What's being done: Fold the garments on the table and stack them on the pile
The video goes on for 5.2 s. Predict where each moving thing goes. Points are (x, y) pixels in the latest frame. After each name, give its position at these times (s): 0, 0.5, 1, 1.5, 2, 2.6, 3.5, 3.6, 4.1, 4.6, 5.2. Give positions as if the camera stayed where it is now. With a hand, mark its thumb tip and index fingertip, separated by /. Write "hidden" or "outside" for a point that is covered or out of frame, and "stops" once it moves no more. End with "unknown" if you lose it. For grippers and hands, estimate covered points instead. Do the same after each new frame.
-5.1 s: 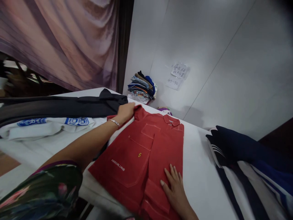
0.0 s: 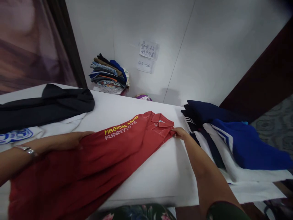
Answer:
red collared shirt: (103, 156) (121, 154) (123, 152) (123, 154) (123, 153) (128, 152) (131, 154) (130, 154) (124, 153) stops
left hand: (78, 147)/(96, 135) (104, 132)/(112, 131) (117, 127)/(113, 129) (116, 129)/(110, 132) (106, 131)/(99, 134) (99, 134)/(96, 131) (86, 178)/(90, 167) (83, 174)/(88, 169) (114, 153)/(115, 145) (119, 156)/(119, 145) (117, 158)/(118, 146)
right hand: (170, 128)/(174, 129) (193, 161)/(195, 165) (167, 124)/(164, 122) (164, 126)/(165, 127) (153, 131)/(154, 126) (153, 133)/(153, 128) (149, 148)/(147, 140) (148, 149)/(147, 140) (154, 146)/(152, 138) (173, 143)/(175, 137) (144, 159)/(146, 145)

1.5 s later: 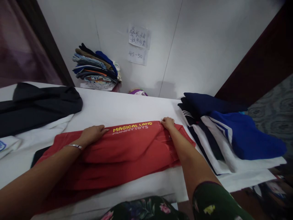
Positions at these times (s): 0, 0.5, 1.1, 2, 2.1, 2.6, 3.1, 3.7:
red collared shirt: (119, 154) (119, 154) (125, 152) (128, 155) (127, 155) (120, 154) stops
left hand: (108, 129)/(103, 133) (98, 133)/(90, 136) (89, 137)/(86, 134) (79, 187)/(82, 174) (74, 184)/(80, 177) (109, 157)/(109, 147) (114, 158)/(114, 146) (113, 160)/(113, 147)
right hand: (161, 121)/(162, 122) (149, 128)/(150, 123) (150, 130)/(150, 125) (146, 146)/(144, 138) (146, 147)/(144, 138) (151, 143)/(149, 135) (172, 139)/(173, 132) (142, 158)/(144, 143)

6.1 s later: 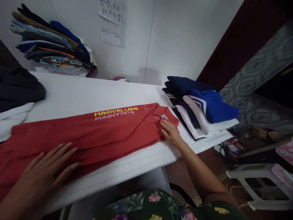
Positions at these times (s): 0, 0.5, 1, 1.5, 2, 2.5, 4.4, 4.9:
red collared shirt: (98, 141) (101, 139) (101, 142) (113, 138) (112, 140) (115, 139) (134, 131) (136, 127)
right hand: (162, 131)/(159, 123) (164, 126)/(163, 119) (146, 126)/(145, 117) (119, 137)/(116, 127) (120, 137)/(116, 128) (120, 137)/(117, 128) (148, 107)/(136, 107) (149, 109)/(130, 110)

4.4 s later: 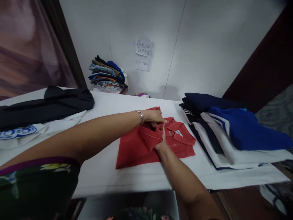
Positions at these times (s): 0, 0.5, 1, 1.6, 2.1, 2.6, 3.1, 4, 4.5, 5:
red collared shirt: (146, 142) (149, 138) (150, 138) (148, 138) (146, 138) (162, 136) (162, 138) stops
left hand: (165, 123)/(163, 118) (144, 122)/(142, 115) (162, 133)/(158, 120) (158, 151)/(159, 137) (131, 124)/(131, 121) (145, 136)/(146, 126) (150, 141)/(151, 132) (151, 121)/(151, 120) (147, 121)/(148, 122) (145, 121)/(139, 118)

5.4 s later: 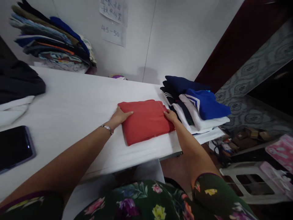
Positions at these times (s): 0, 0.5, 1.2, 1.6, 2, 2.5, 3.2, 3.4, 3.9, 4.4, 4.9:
red collared shirt: (146, 121) (131, 119) (130, 122) (130, 126) (130, 125) (130, 124) (130, 126) (130, 126) (130, 123) (130, 119) (131, 118)
left hand: (132, 112)/(123, 108) (114, 109)/(106, 104) (115, 103)/(109, 101) (127, 104)/(124, 102) (123, 104)/(124, 105) (124, 100)/(124, 103) (124, 100)/(121, 104) (123, 99)/(122, 103) (123, 100)/(122, 103) (118, 114)/(118, 110) (116, 135)/(121, 129)
right hand: (164, 111)/(165, 110) (154, 115)/(156, 113) (150, 107)/(149, 103) (142, 104)/(142, 99) (144, 105)/(143, 102) (139, 105)/(141, 106) (140, 101)/(143, 104) (142, 101)/(144, 104) (140, 107)/(141, 103) (156, 111)/(154, 110) (159, 134)/(156, 124)

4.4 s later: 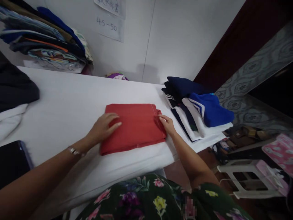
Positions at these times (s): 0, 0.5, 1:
left hand: (120, 123)/(120, 118) (119, 145)/(124, 138) (117, 140)/(122, 135)
right hand: (159, 117)/(156, 115) (162, 140)/(159, 130) (159, 138)/(158, 128)

